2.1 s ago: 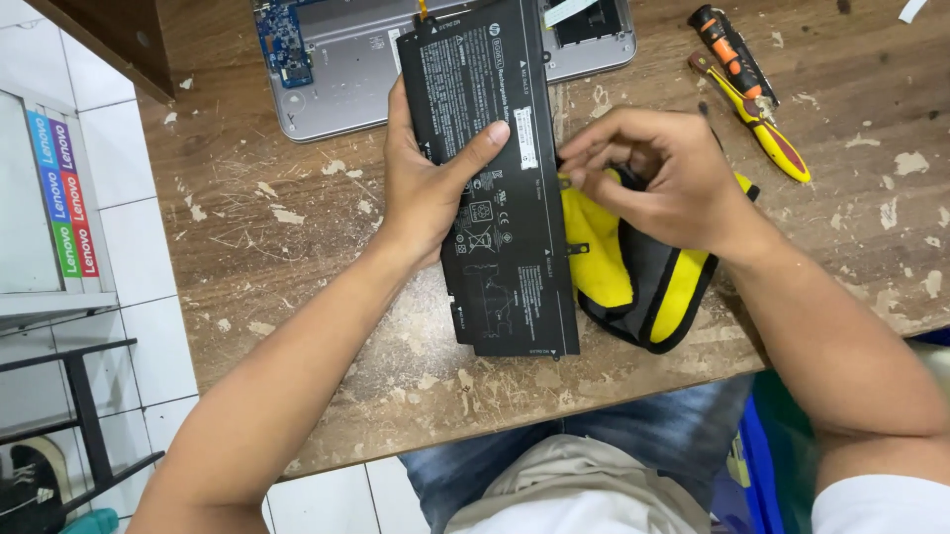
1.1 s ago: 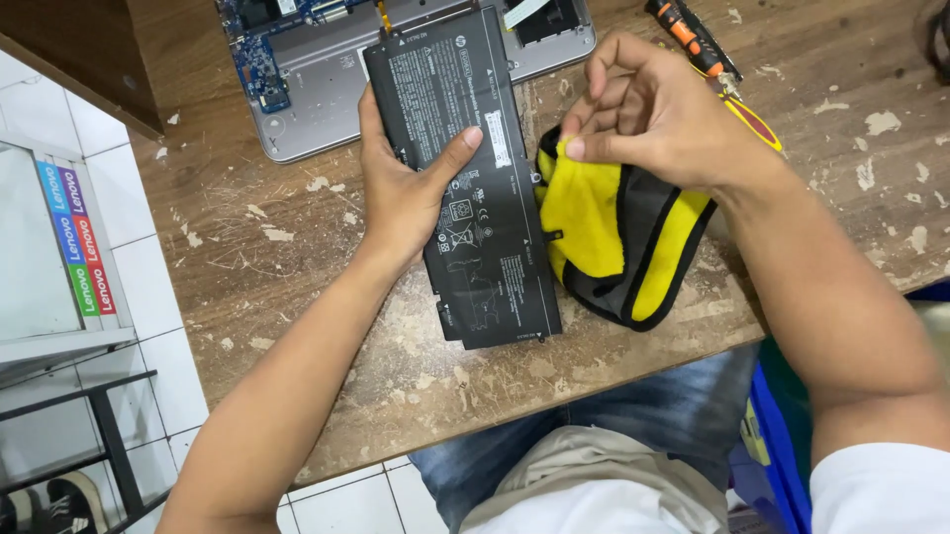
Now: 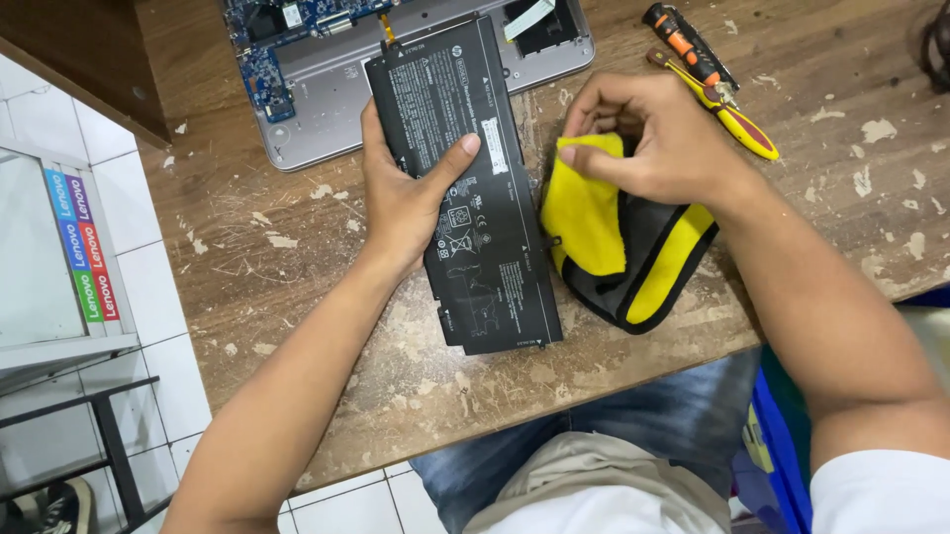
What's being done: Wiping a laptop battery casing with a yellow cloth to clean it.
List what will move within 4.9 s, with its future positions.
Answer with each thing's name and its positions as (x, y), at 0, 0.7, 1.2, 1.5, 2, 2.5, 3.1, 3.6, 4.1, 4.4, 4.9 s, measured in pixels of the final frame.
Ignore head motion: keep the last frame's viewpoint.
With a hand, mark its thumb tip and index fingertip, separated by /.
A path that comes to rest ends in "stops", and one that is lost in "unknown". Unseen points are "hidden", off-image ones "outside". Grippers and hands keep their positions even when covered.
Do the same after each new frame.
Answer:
black laptop battery: (465, 187) (466, 196) (466, 194) (473, 211) (468, 209) (467, 210) (475, 224) (472, 219) stops
left hand: (475, 141)/(398, 84) (477, 146)/(414, 89) (473, 144)/(415, 85) (487, 161)/(422, 88) (480, 156)/(423, 86) (479, 155)/(410, 86) (494, 174)/(434, 90) stops
right hand: (561, 149)/(572, 138) (536, 182)/(528, 184) (550, 175)/(550, 172) (542, 134)/(550, 125) (527, 196)/(527, 194) (527, 192)/(532, 195) (540, 132)/(545, 132) (541, 125)/(551, 129) (544, 128)/(556, 132) (533, 161)/(548, 160) (536, 155)/(547, 149)

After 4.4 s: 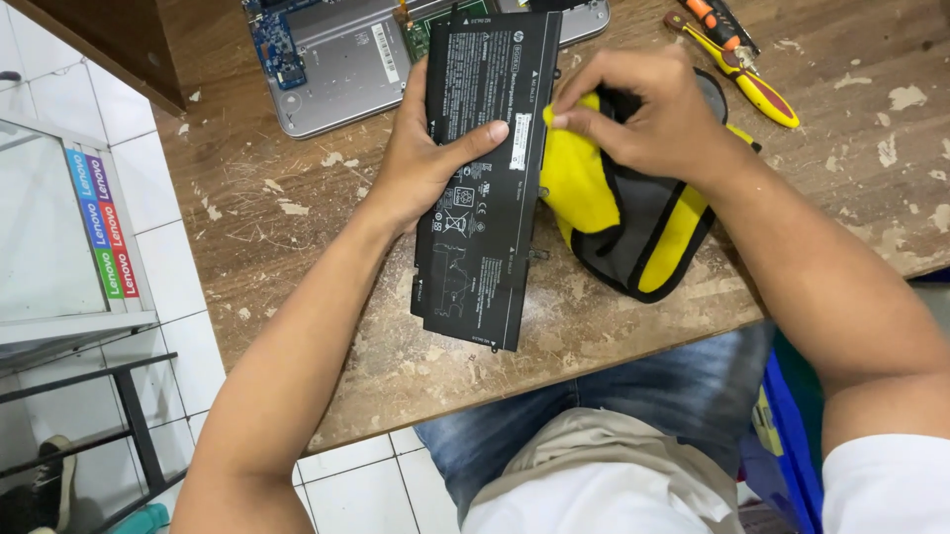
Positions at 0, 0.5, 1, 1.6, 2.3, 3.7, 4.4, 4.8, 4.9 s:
yellow and gray cloth: (637, 196) (635, 194) (634, 189) (638, 193) (633, 192) (633, 193) (633, 190) (637, 186) (636, 175)
left hand: (504, 130)/(452, 50) (509, 136)/(454, 54) (507, 136)/(451, 52) (509, 136)/(450, 52) (510, 138)/(453, 53) (515, 147)/(451, 58) (511, 133)/(443, 51) (519, 139)/(453, 57) (521, 144)/(458, 59)
right hand: (547, 122)/(562, 121) (550, 116)/(561, 111) (551, 105)/(566, 102) (552, 91)/(566, 86) (555, 95)/(566, 96) (553, 106)/(564, 104) (558, 76)/(569, 75) (586, 62)/(590, 65) (603, 45)/(607, 51)

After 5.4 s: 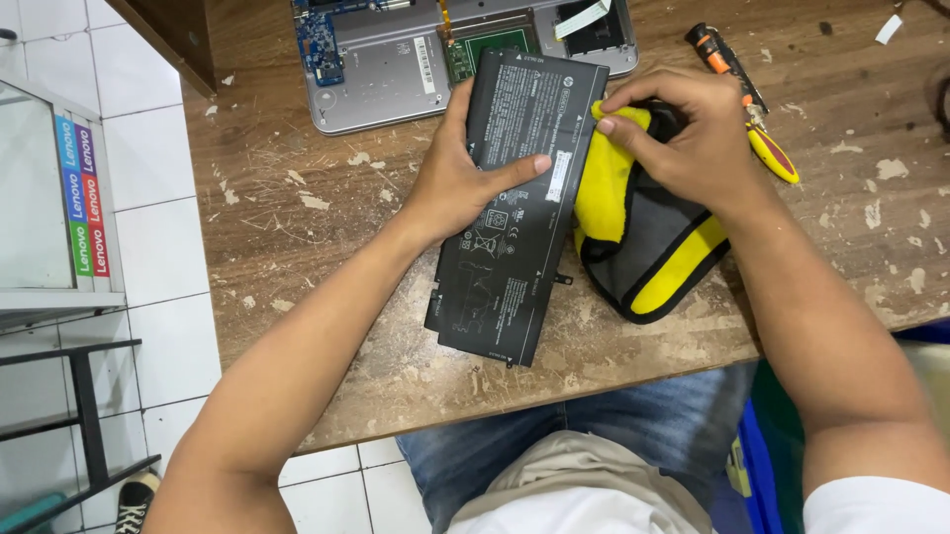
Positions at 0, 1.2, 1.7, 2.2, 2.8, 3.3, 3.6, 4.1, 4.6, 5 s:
black laptop battery: (517, 206) (518, 205) (517, 205) (519, 206) (518, 205) (518, 200) (511, 188) (518, 168) (513, 162) (506, 163)
left hand: (549, 164)/(488, 77) (552, 166)/(500, 83) (551, 164)/(499, 80) (550, 166)/(502, 81) (551, 168)/(499, 81) (545, 159)/(494, 79) (524, 138)/(465, 74) (517, 131)/(499, 99) (504, 112)/(500, 102) (506, 105)/(471, 94)
right hand: (599, 113)/(605, 107) (596, 125)/(595, 117) (606, 118)/(619, 110) (599, 138)/(617, 120) (616, 123)/(635, 91) (608, 133)/(614, 116) (601, 143)/(600, 124) (585, 149)/(587, 136) (575, 157)/(578, 145) (580, 161)/(582, 157)

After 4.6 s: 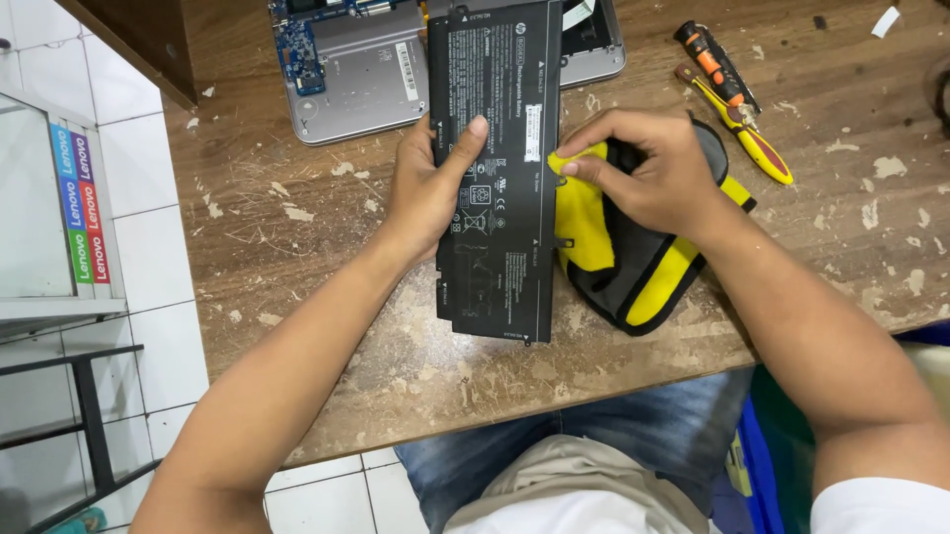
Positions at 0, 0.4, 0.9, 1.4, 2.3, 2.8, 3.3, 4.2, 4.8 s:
left hand: (483, 124)/(483, 111) (485, 117)/(454, 103) (503, 135)/(452, 100) (498, 128)/(462, 93) (522, 142)/(434, 94) (495, 131)/(455, 96) (507, 139)/(452, 93) (502, 141)/(464, 99) (491, 146)/(457, 101)
right hand: (558, 168)/(561, 155) (562, 172)/(563, 168) (547, 182)/(557, 177) (588, 127)/(596, 133) (571, 162)/(585, 147) (576, 143)/(587, 113) (551, 193)/(557, 187) (546, 186)/(556, 180) (553, 169)/(557, 146)

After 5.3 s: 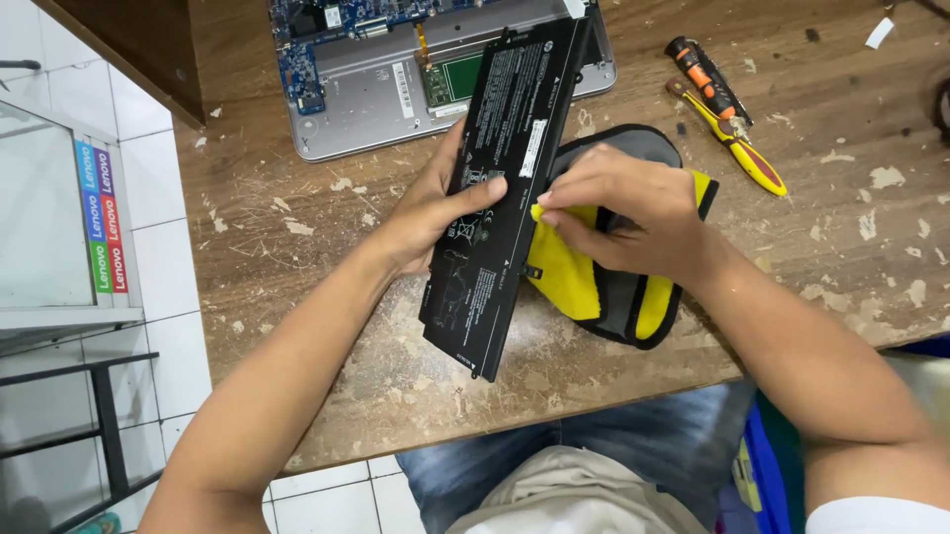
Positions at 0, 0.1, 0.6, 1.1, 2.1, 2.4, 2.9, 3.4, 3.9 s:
black laptop battery: (500, 199) (501, 197) (471, 167) (469, 159) (389, 136) (417, 156) (421, 173) (434, 184) (405, 168)
yellow and gray cloth: (620, 242) (623, 241) (607, 248) (593, 257) (616, 256) (627, 254) (623, 254) stops
left hand: (487, 182)/(471, 124) (490, 191)/(475, 119) (480, 168)/(435, 99) (476, 156)/(410, 106) (436, 132)/(360, 117) (452, 157)/(391, 160) (465, 164)/(394, 165) (460, 168)/(407, 181) (440, 156)/(386, 166)
right hand: (543, 209)/(541, 210) (546, 202)/(545, 205) (551, 178)/(557, 178) (532, 213)/(534, 216) (543, 210)/(542, 180) (541, 201)/(538, 184) (542, 218)/(544, 204) (542, 219)/(547, 204) (546, 233)/(550, 220)

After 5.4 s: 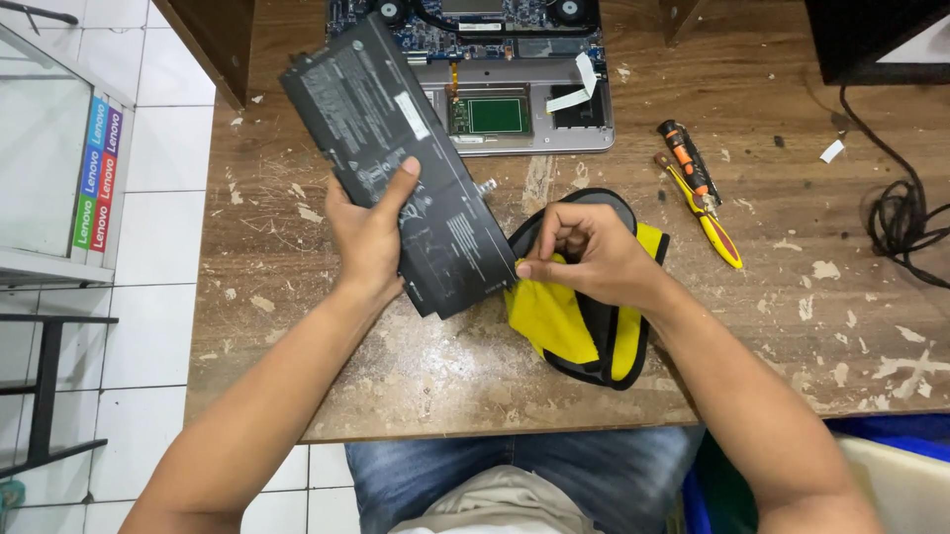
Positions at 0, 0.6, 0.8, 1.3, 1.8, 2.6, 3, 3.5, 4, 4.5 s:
black laptop battery: (399, 168) (383, 161) (387, 163) (424, 186) (432, 194) (430, 200) (430, 205) (425, 203) (405, 212) (412, 218)
left hand: (435, 160)/(390, 167) (392, 147)/(350, 163) (399, 162)/(366, 172) (460, 208)/(442, 200) (467, 211)/(463, 212) (477, 214)/(484, 219) (476, 220)/(487, 228) (473, 218)/(493, 238) (479, 223)/(486, 229) (477, 226)/(514, 254)
right hand: (520, 270)/(540, 258) (521, 275)/(546, 262) (527, 254)/(554, 247) (570, 190)/(577, 164) (576, 188)/(583, 160) (566, 200)/(573, 168) (564, 202)/(572, 171) (559, 202)/(568, 178) (548, 215)/(541, 208) (551, 213)/(548, 201)

